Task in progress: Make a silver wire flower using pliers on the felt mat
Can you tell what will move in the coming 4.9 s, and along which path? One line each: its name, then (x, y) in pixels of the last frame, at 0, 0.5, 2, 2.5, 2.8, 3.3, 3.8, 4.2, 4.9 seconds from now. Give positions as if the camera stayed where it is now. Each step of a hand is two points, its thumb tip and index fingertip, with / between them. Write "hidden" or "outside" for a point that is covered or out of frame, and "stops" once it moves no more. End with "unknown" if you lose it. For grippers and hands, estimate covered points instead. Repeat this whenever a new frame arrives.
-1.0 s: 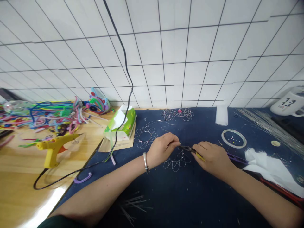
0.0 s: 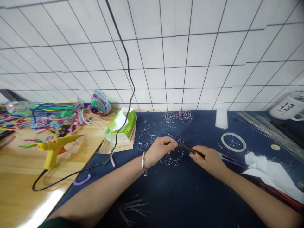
silver wire flower: (174, 152) (175, 158) (188, 157) stops
yellow-handled pliers: (194, 151) (195, 152) (204, 153) stops
left hand: (177, 144)/(178, 147) (178, 145)/(181, 149) (190, 149)/(192, 150) stops
right hand: (193, 155)/(192, 154) (195, 155)/(193, 150) (210, 156)/(208, 151) (210, 156)/(207, 152) (208, 156)/(207, 152) (207, 156)/(206, 152) (208, 156)/(207, 152) stops

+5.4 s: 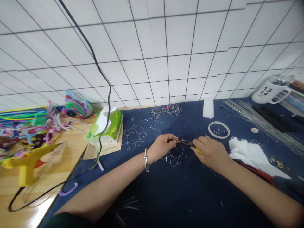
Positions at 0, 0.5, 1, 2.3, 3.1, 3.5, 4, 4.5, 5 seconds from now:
silver wire flower: (175, 151) (175, 151) (174, 146) (173, 155) (174, 158) (175, 159) (174, 162) (175, 160) (165, 152)
yellow-handled pliers: (192, 145) (192, 145) (199, 137) (188, 134) (185, 136) (186, 136) (183, 138) (185, 137) (181, 132)
left hand: (176, 142)/(179, 143) (176, 143)/(179, 144) (175, 138)/(178, 138) (170, 141)/(171, 142) (172, 143)/(174, 144) (172, 147)/(174, 147) (173, 148)/(174, 151) (173, 146)/(174, 148) (164, 140)/(167, 139)
right hand: (195, 148)/(195, 146) (195, 148)/(195, 147) (196, 142)/(195, 143) (186, 148)/(184, 139) (182, 146)/(182, 140) (183, 145)/(182, 140) (180, 148)/(179, 142) (182, 146)/(182, 141) (177, 140)/(177, 135)

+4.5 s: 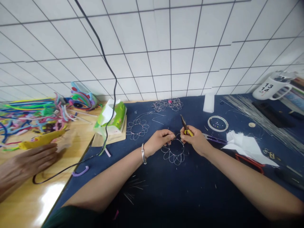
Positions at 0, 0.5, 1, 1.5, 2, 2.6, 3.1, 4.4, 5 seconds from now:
silver wire flower: (176, 148) (167, 140) (175, 135) (175, 136) (175, 137) (174, 139) (175, 139) (175, 139) (168, 146)
yellow-handled pliers: (186, 128) (183, 122) (188, 117) (187, 120) (186, 120) (185, 122) (184, 122) stops
bunch of cut silver wires: (133, 187) (133, 187) (133, 187) (129, 181) (139, 162) (163, 169) (160, 152) (191, 199) (191, 199)
left hand: (175, 136)/(175, 138) (166, 129)/(169, 129) (119, 179)/(130, 158) (118, 182)/(125, 178) (125, 165)/(131, 164) (148, 172)/(154, 173) (155, 157)/(158, 157) (176, 156)/(176, 149) (164, 131)/(165, 136)
right hand: (183, 136)/(183, 132) (179, 130)/(178, 126) (183, 125)/(184, 120) (183, 126)/(184, 122) (182, 127)/(183, 123) (181, 129)/(182, 124) (181, 129)/(182, 125) (181, 131)/(181, 126) (180, 129)/(179, 127)

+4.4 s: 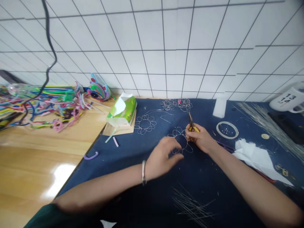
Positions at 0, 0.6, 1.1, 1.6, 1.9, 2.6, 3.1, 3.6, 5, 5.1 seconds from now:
silver wire flower: (181, 140) (174, 145) (172, 142) (172, 143) (174, 145) (176, 148) (176, 147) (176, 147) (177, 139) (177, 139)
yellow-handled pliers: (192, 125) (192, 126) (187, 131) (190, 129) stops
left hand: (182, 156)/(181, 150) (172, 130)/(172, 135) (169, 127)/(170, 131) (170, 128)/(170, 132) (171, 131)/(171, 135) (174, 134)/(174, 138) (174, 139)/(174, 138) (174, 139)/(176, 134) (172, 131)/(173, 131) (172, 132)/(173, 132)
right hand: (189, 133)/(189, 128) (188, 130)/(187, 128) (186, 134)/(185, 129) (182, 138)/(178, 136) (182, 138)/(182, 139) (180, 139)/(180, 138) (182, 141)/(180, 138) (183, 142)/(179, 134) (185, 134)/(184, 130) (185, 134)/(185, 129)

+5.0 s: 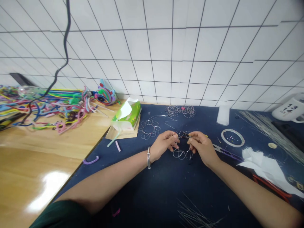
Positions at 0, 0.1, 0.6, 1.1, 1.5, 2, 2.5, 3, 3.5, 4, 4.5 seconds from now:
silver wire flower: (183, 145) (183, 144) (182, 144) (182, 146) (183, 140) (180, 142) (179, 141) (179, 143) (179, 146) (178, 148) (179, 150)
left hand: (178, 136)/(178, 137) (178, 137)/(178, 137) (174, 134)/(177, 136) (176, 135)/(178, 136) (177, 136)/(177, 134) (174, 138)/(174, 130) (170, 136)/(169, 136) (172, 147)/(175, 144) (174, 149)/(173, 148) (173, 151)/(171, 150) (155, 122)/(155, 123)
right hand: (191, 140)/(190, 136) (192, 139)/(190, 135) (191, 140)/(189, 135) (190, 139)/(187, 139) (193, 135)/(189, 136) (187, 142)/(187, 135) (193, 138)/(193, 133) (190, 141)/(186, 139) (190, 144)/(184, 140) (196, 136)/(194, 132) (196, 137)/(194, 132)

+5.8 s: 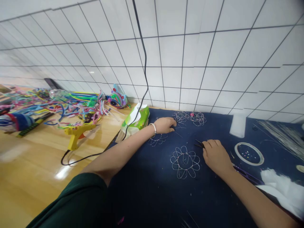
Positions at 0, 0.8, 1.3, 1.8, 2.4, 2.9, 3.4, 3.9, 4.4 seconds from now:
short silver wire pieces: (179, 130) (181, 131) (184, 142) (195, 159) (193, 159) (195, 159) (197, 159) (199, 164) (202, 176)
left hand: (173, 129)/(175, 126) (175, 134)/(176, 133) (180, 143)/(180, 144) (193, 164)/(193, 168) (191, 164)/(194, 167) (192, 164)/(194, 164) (194, 167)/(195, 163) (197, 170)/(200, 174) (200, 176)/(200, 180)
right hand: (205, 149)/(203, 144) (205, 149)/(203, 145) (205, 152)/(203, 147) (200, 159)/(197, 160) (197, 160)/(197, 164) (203, 154)/(200, 156) (203, 151)/(201, 153) (201, 159)/(199, 163) (285, 192)/(295, 179)

